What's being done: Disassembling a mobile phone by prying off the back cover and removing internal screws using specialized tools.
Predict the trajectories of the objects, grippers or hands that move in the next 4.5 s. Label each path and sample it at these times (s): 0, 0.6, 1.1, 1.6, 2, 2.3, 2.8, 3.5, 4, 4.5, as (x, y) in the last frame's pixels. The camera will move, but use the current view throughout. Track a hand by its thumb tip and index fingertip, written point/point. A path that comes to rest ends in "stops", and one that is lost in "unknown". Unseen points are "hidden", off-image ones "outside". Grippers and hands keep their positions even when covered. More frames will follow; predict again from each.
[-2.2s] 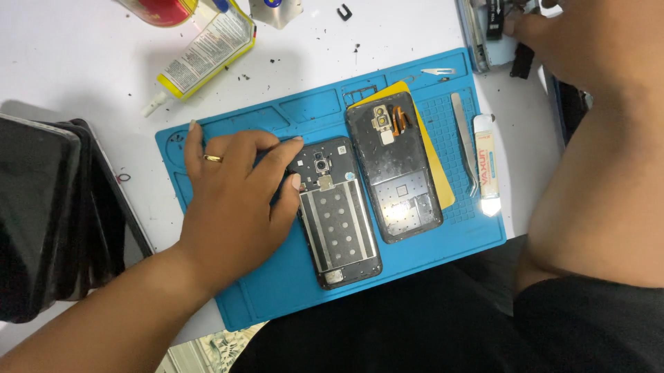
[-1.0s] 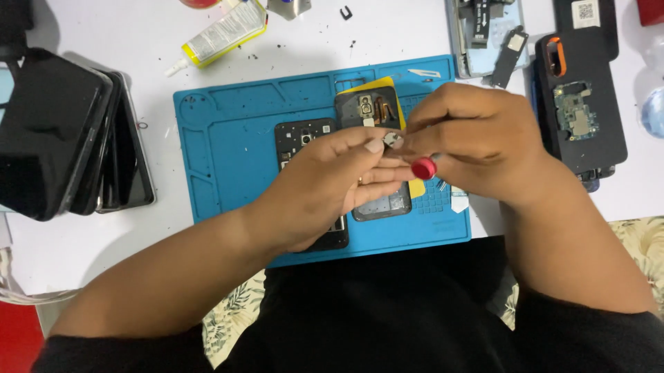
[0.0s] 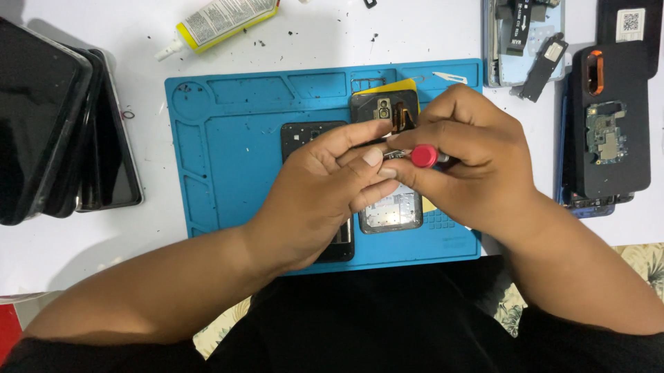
precision screwdriver with red cap: (436, 156) (422, 152) (580, 36) (593, 36) (495, 114) (418, 143) (398, 144) (410, 147) (417, 139) (574, 40)
small silver metal bracket: (392, 154) (382, 158) (382, 150) (384, 148) (381, 151) (379, 150) (375, 148) (370, 145) (371, 143) (372, 140)
left hand: (379, 155)/(390, 125) (374, 155)/(383, 131) (372, 142)/(386, 126) (375, 149)/(387, 128) (379, 158)/(384, 118) (377, 159)/(383, 118) (368, 162)/(378, 112) (368, 155)/(351, 91) (371, 151)/(355, 89) (371, 147)/(357, 91)
right hand: (386, 170)/(393, 140) (398, 140)/(389, 141) (553, 38)/(583, 49) (569, 36)/(566, 27) (443, 106)/(453, 119) (373, 148)/(403, 157) (389, 147)/(403, 155) (388, 136)/(398, 153) (396, 136)/(396, 151) (578, 56)/(608, 68)

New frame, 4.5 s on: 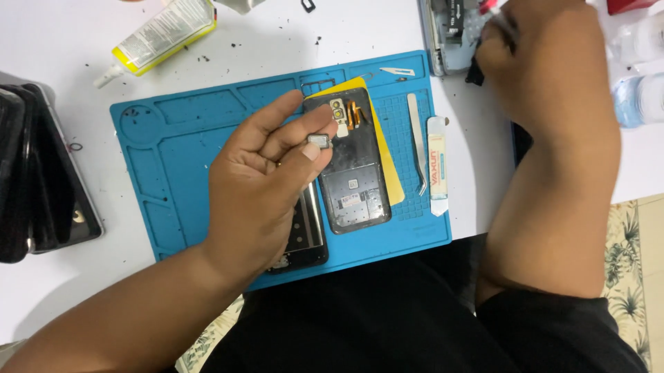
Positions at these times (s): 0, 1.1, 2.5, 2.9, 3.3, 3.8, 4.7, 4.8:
precision screwdriver with red cap: (502, 22) (494, 13) (494, 17) (521, 14) (385, 86) (400, 70) (312, 125) (331, 106)
small silver metal bracket: (319, 141) (317, 142) (312, 141) (313, 142) (309, 139) (267, 112) (277, 125) (301, 117)
left hand: (316, 148)/(298, 95) (315, 150)/(306, 110) (314, 147)/(306, 122) (313, 146)/(304, 121) (307, 143)/(301, 119) (256, 122)/(261, 112) (239, 153)/(237, 135) (233, 150)/(232, 128)
right hand: (509, 37)/(534, 45) (498, 26)/(524, 46) (490, 28)/(498, 36) outside/(532, 38) (384, 92)/(381, 74) (393, 82)/(392, 72) (287, 132)/(284, 112) (306, 125)/(304, 103)

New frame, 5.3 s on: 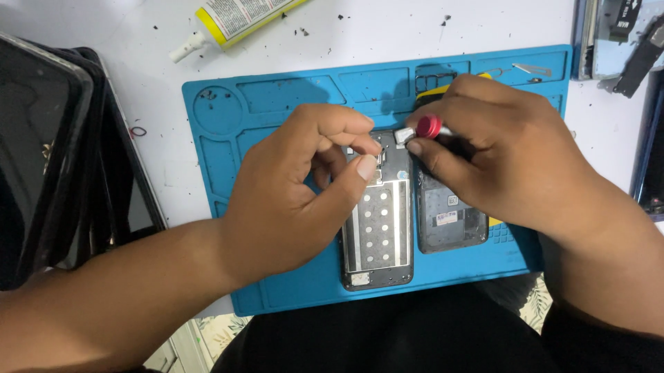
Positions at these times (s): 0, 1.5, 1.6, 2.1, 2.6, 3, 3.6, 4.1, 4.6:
precision screwdriver with red cap: (444, 131) (461, 125) (453, 127) (442, 131) (447, 164) (431, 172) (430, 165) (427, 190) (517, 171)
small silver metal bracket: (405, 136) (416, 126) (412, 129) (405, 129) (405, 166) (398, 172) (399, 166) (384, 185) (358, 135)
left hand: (366, 165)/(367, 130) (367, 165)/(369, 134) (366, 164)/(369, 133) (366, 164)/(370, 135) (367, 165)/(371, 134) (367, 165)/(374, 139) (370, 167)/(377, 139) (378, 174)/(390, 154) (354, 135)/(354, 116)
right hand: (416, 144)/(410, 129) (418, 128)/(438, 130) (419, 131)/(433, 135) (416, 135)/(410, 118) (423, 161)/(416, 165) (421, 174)/(409, 165) (434, 173)/(425, 154) (413, 184)/(407, 173) (464, 186)/(488, 125)

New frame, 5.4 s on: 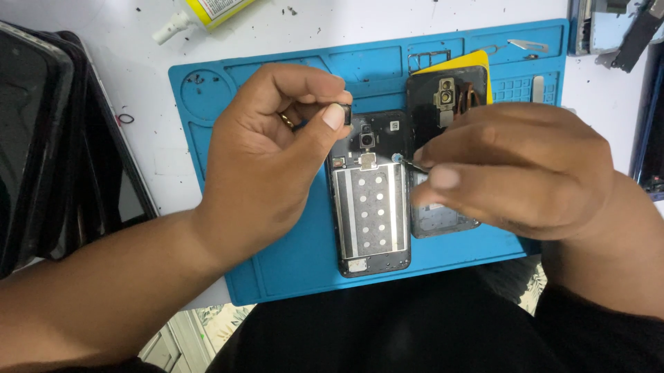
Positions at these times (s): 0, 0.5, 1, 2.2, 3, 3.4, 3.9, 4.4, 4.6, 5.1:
precision screwdriver with red cap: (423, 169) (449, 182) (460, 176) (469, 178) (454, 191) (438, 197) (450, 188) (461, 183) (487, 149) (424, 160)
small silver metal bracket: (345, 114) (346, 116) (352, 115) (352, 119) (352, 119) (350, 118) (350, 118) (351, 118) (352, 122) (386, 163)
left hand: (338, 112)/(338, 95) (339, 112)/(340, 96) (347, 112)/(343, 90) (346, 115)/(347, 96) (345, 115)/(346, 96) (344, 114)/(344, 97) (342, 114)/(344, 94) (345, 117)/(345, 97) (345, 117)/(347, 99) (375, 167)/(374, 119)
right hand: (417, 200)/(437, 172) (437, 212)/(428, 207) (444, 195)/(429, 199) (447, 214)/(449, 204) (447, 221)/(450, 179) (428, 219)/(410, 228) (432, 209)/(427, 210) (445, 200)/(433, 204) (490, 153)/(443, 165) (399, 176)/(388, 130)

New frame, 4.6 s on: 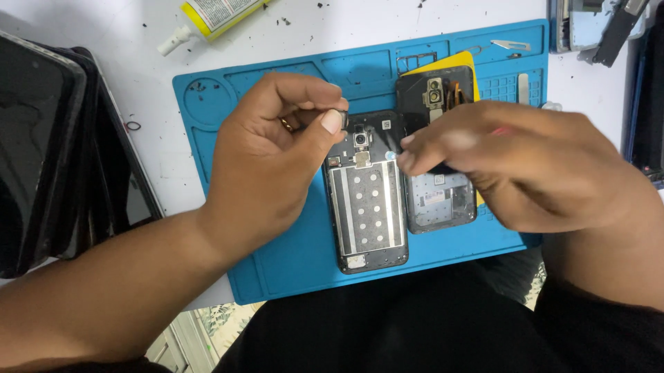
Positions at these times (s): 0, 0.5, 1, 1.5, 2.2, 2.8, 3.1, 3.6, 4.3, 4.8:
precision screwdriver with red cap: (467, 140) (410, 153) (449, 136) (423, 149) (436, 179) (477, 147) (462, 140) (419, 151) (385, 166) (383, 182)
small silver metal bracket: (342, 120) (375, 158) (405, 151) (394, 154) (382, 160) (332, 100) (322, 93) (324, 99) stops
left hand: (335, 116)/(336, 99) (366, 162)/(362, 116) (365, 161)/(369, 117) (357, 152)/(365, 119) (362, 163)/(375, 143) (334, 119)/(329, 90) (319, 104)/(319, 81) (319, 105)/(325, 87) stops
right hand: (470, 143)/(427, 156) (388, 170)/(374, 126) (418, 145)/(411, 156) (409, 148)/(386, 144) (390, 165)/(395, 162) (481, 164)/(411, 119) (427, 151)/(435, 92) (396, 174)/(427, 109) (376, 185)/(397, 152) (390, 192)/(361, 203)

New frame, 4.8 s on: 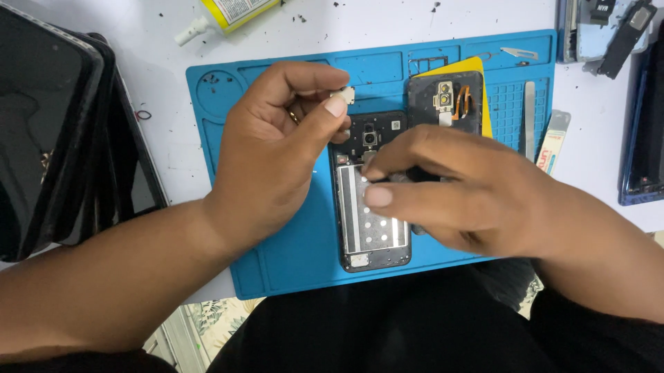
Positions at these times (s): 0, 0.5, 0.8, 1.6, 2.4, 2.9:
precision screwdriver with red cap: (399, 178) (402, 169) (413, 179) (427, 182) (422, 177) (450, 158)
small silver metal bracket: (344, 95) (345, 96) (345, 97) (338, 91) (322, 85) (345, 99)
left hand: (340, 103)/(344, 83) (339, 103)/(345, 84) (341, 103)/(346, 86) (332, 94)/(339, 76) (311, 89)/(322, 71) (334, 106)/(342, 80)
right hand: (403, 189)/(379, 197) (400, 186)/(407, 180) (400, 194)/(402, 199) (407, 203)/(406, 200) (412, 184)/(408, 193) (446, 157)/(474, 125)

